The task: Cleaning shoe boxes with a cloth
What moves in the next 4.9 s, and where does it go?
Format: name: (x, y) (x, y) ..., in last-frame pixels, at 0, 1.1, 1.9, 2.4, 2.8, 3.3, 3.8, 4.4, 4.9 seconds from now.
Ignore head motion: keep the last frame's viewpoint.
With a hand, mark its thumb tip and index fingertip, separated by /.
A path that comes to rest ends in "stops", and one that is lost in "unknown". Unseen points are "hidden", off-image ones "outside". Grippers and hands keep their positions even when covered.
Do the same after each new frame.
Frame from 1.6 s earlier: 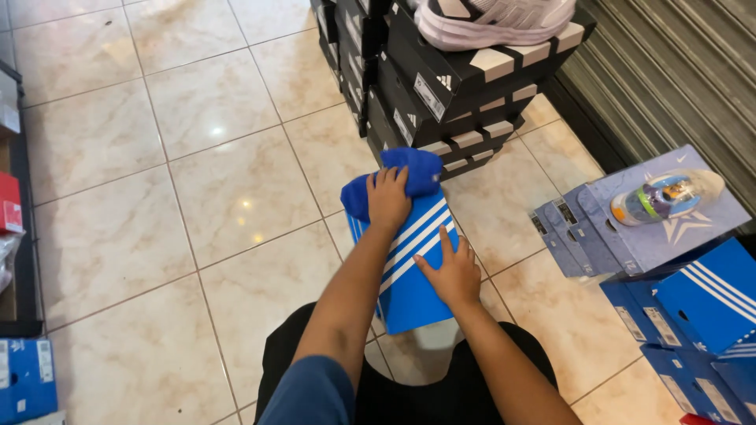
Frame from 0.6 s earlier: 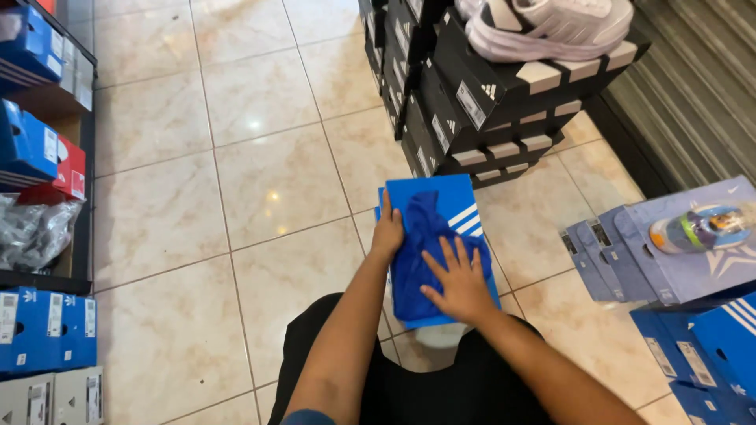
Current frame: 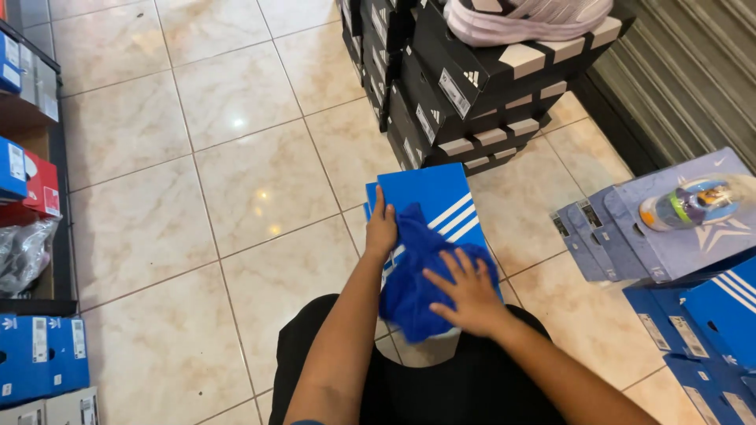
blue cleaning cloth: (428, 277) (410, 241) (536, 219) (533, 204) (542, 248) (535, 251) (546, 297) (346, 272) (376, 291)
blue Adidas shoe box with white stripes: (435, 236) (444, 231) (468, 239) (460, 239) (449, 238) (456, 235) (487, 242) (435, 251) (433, 254)
left hand: (390, 206)/(379, 186) (410, 245)/(381, 231) (554, 231)/(561, 192) (551, 226)/(562, 183) (559, 294)/(589, 248) (552, 294)/(570, 260) (531, 307)/(563, 296) (380, 240)/(370, 224) (411, 257)/(401, 261)
right hand: (432, 307)/(426, 272) (479, 236)/(490, 219) (590, 260)/(562, 227) (604, 285)/(585, 254) (589, 289)/(574, 259) (585, 296)/(573, 267) (563, 270)/(552, 236) (446, 271)/(469, 234) (499, 256)/(525, 235)

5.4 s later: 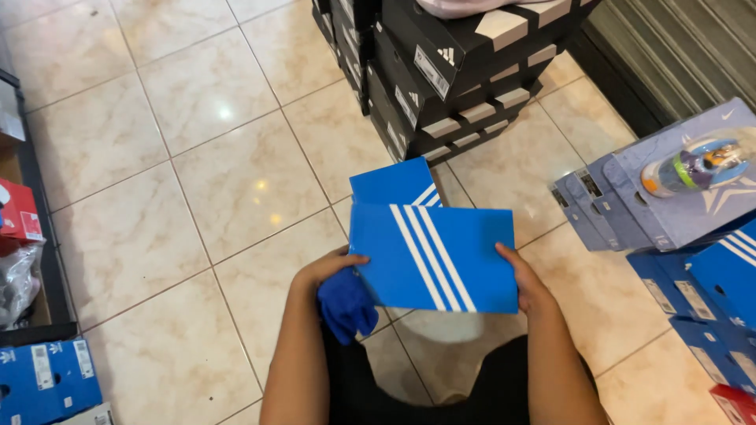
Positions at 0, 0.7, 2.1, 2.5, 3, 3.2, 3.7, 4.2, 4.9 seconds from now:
blue cleaning cloth: (346, 305) outside outside outside (710, 321) (601, 325) (438, 213) (393, 200) (407, 222)
blue Adidas shoe box with white stripes: (433, 257) outside outside outside outside stops
blue Adidas shoe box with white stripes: (395, 187) (395, 187) (395, 187) (395, 187) (395, 187) (395, 187) (395, 187) (431, 245) (437, 249)
left hand: (373, 258)/(360, 249) outside/(626, 263) outside/(735, 325) outside/(746, 328) (664, 305)/(641, 310) (546, 289)/(558, 316) (379, 231)/(367, 231) (393, 221)/(372, 220) (391, 221)/(377, 219)
right hand: (500, 244)/(502, 251) outside outside outside outside/(743, 305) (610, 340)/(611, 309) (419, 252)/(420, 217) (362, 179)/(377, 177) (420, 250)/(417, 229)

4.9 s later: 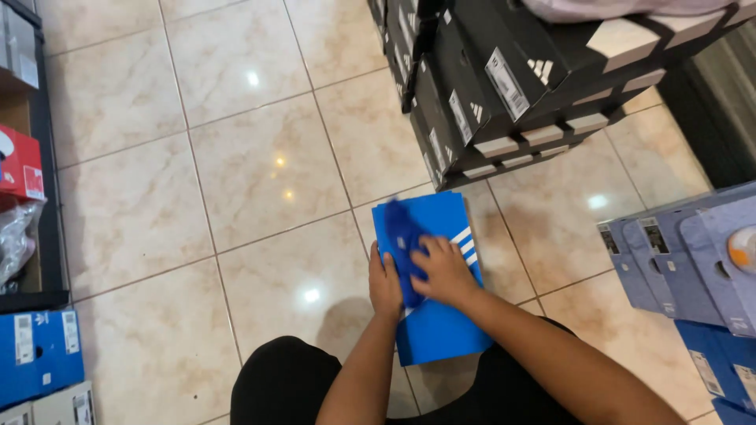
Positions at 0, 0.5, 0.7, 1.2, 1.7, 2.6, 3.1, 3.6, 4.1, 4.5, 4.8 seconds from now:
blue cleaning cloth: (406, 248) (437, 274) (423, 218) (437, 225) (434, 241) (487, 343) (445, 233) (496, 334) (447, 351) (455, 327) (450, 274)
blue Adidas shoe box with white stripes: (432, 277) (437, 273) (435, 271) (438, 270) (434, 270) (434, 266) (439, 269) (441, 273) (437, 268) (434, 257) (443, 254)
left hand: (387, 251)/(377, 239) (380, 253)/(382, 241) (380, 252)/(383, 243) (387, 251)/(380, 238) (388, 251)/(377, 244) (389, 254)/(380, 246) (393, 254)/(384, 246) (398, 264)/(386, 254) (391, 261)/(381, 254) (393, 253)/(382, 246) (403, 244)/(379, 216)
right hand: (413, 279)/(415, 258) (426, 292)/(413, 255) (413, 233)/(409, 193) (428, 239)/(430, 194) (449, 220)/(460, 194) (484, 327)/(479, 304) (471, 246)/(470, 233) (515, 330)/(499, 336) (441, 338)/(441, 347) (465, 338)/(492, 293) (472, 255)/(496, 228)

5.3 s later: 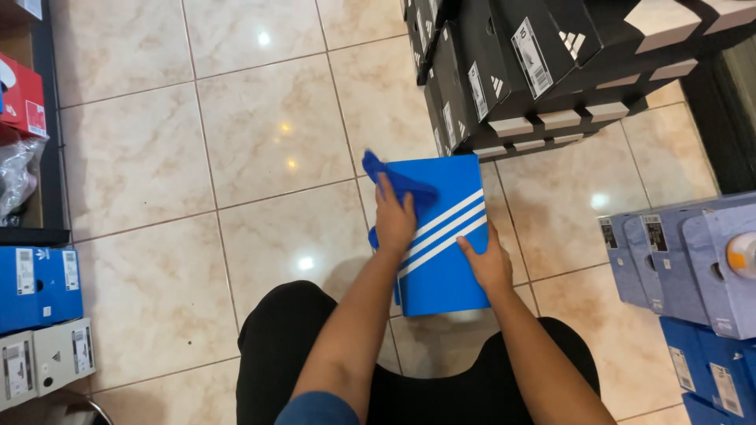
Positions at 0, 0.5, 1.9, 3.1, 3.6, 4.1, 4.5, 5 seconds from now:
blue cleaning cloth: (399, 195) (403, 274) (497, 186) (514, 259) (521, 253) (530, 248) (532, 203) (381, 237)
blue Adidas shoe box with white stripes: (439, 235) (443, 223) (466, 242) (465, 232) (468, 231) (476, 235) (469, 231) (452, 245)
left hand: (408, 196)/(381, 174) (406, 253)/(403, 266) (523, 198)/(514, 153) (541, 300)/(562, 259) (543, 306)/(565, 250) (560, 299)/(573, 244) (562, 230)/(582, 189) (410, 228)/(396, 225)
right hand: (455, 233)/(482, 220) (455, 225)/(478, 210) (542, 259)/(539, 227) (559, 251)/(552, 238) (562, 252)/(552, 235) (583, 245)/(561, 242) (568, 248)/(553, 240) (477, 237)/(490, 213)

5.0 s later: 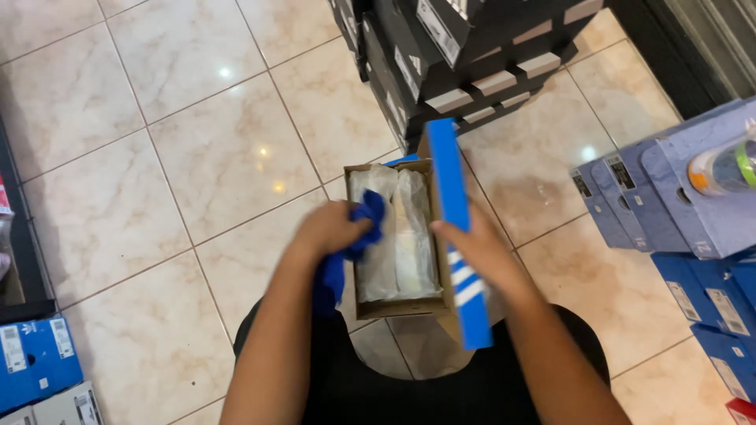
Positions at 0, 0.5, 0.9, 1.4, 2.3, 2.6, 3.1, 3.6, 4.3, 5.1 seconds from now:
blue cleaning cloth: (348, 246) (304, 243) (345, 249) (342, 271) hidden outside outside outside outside outside
blue Adidas shoe box with white stripes: (411, 240) (415, 228) (419, 247) (476, 249) hidden hidden outside outside outside outside
left hand: (373, 231)/(363, 231) (303, 214)/(299, 212) (361, 224)/(342, 218) (369, 246)/(366, 241) unknown
right hand: (430, 226)/(445, 201) (384, 262)/(380, 222) (453, 252)/(481, 223) (558, 251)/(566, 245) unknown

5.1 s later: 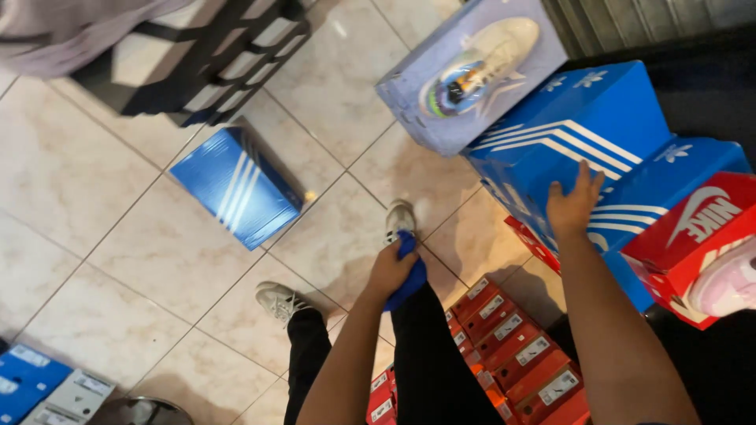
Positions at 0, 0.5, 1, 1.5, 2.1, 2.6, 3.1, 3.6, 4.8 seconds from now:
blue cleaning cloth: (406, 274) (497, 224) (466, 231) (286, 264) (241, 234) (195, 214) (184, 209) (212, 218) (261, 229)
left hand: (416, 254)/(412, 250) (507, 206)/(493, 173) (471, 206)/(464, 184) (246, 275)/(279, 256) (213, 255)/(209, 247) (235, 248)/(230, 248) (243, 253)/(237, 250) (224, 258)/(218, 250) (181, 238)/(170, 242)
right hand: (551, 185)/(581, 162) (532, 207)/(563, 177) (512, 215)/(529, 188) (290, 277)/(290, 250) (241, 250)/(224, 233) (173, 212)/(179, 197) (195, 231)/(172, 224) (226, 246)/(200, 238) (279, 265)/(256, 253)

